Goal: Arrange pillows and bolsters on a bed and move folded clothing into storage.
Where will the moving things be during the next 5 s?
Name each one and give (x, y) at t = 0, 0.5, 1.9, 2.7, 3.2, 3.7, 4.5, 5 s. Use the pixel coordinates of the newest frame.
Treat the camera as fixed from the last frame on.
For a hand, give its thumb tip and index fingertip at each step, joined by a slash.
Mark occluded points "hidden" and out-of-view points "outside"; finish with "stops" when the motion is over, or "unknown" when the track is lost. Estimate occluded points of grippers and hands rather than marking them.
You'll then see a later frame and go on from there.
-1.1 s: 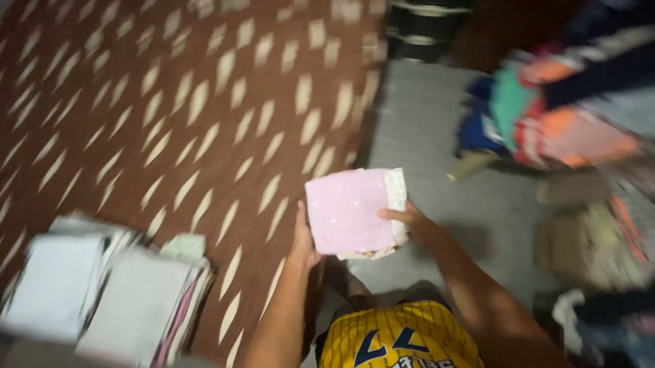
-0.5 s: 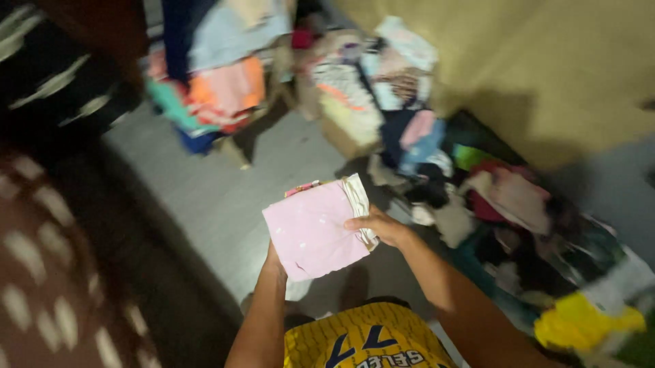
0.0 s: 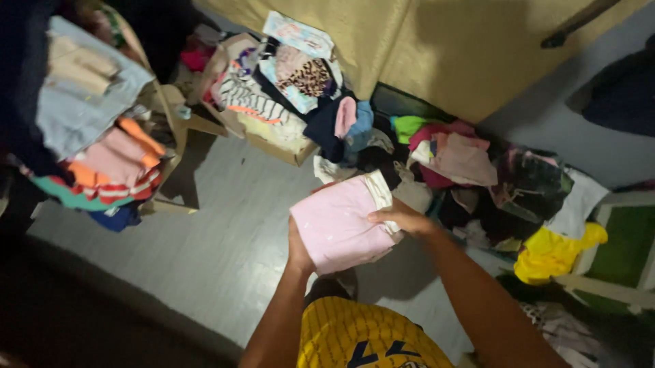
stack of folded clothes with pink top: (344, 223) (370, 161) (388, 121) (401, 141) hidden hidden hidden hidden
left hand: (298, 210)/(327, 203) (351, 174)/(356, 173) (383, 146)/(368, 147) (313, 232)/(313, 222) outside outside outside outside
right hand: (373, 218)/(367, 201) (388, 169)/(391, 157) (389, 129)/(393, 111) (326, 194)/(313, 197) outside outside outside outside

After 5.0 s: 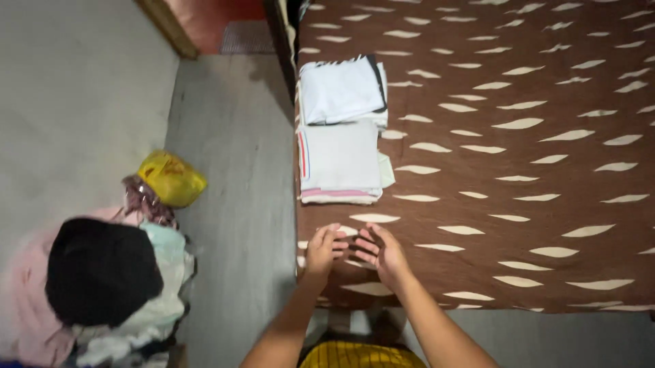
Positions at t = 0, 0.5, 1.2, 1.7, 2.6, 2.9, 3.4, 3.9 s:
stack of folded white shirts with black print: (342, 92) (342, 92) (342, 92) (342, 92) (343, 93) (349, 100) (352, 105) (355, 110)
left hand: (331, 228)/(339, 225) (334, 228)/(341, 224) (362, 204)/(366, 199) (309, 138)/(312, 132) (304, 89)/(297, 92) (296, 89)/(312, 97) (312, 99)/(309, 103) (312, 88)/(317, 98)
right hand: (377, 225)/(367, 223) (374, 225)/(365, 222) (402, 191)/(390, 189) (338, 138)/(332, 135) (368, 84)/(384, 93) (389, 84)/(376, 99) (383, 83)/(373, 84) (391, 100)/(380, 106)

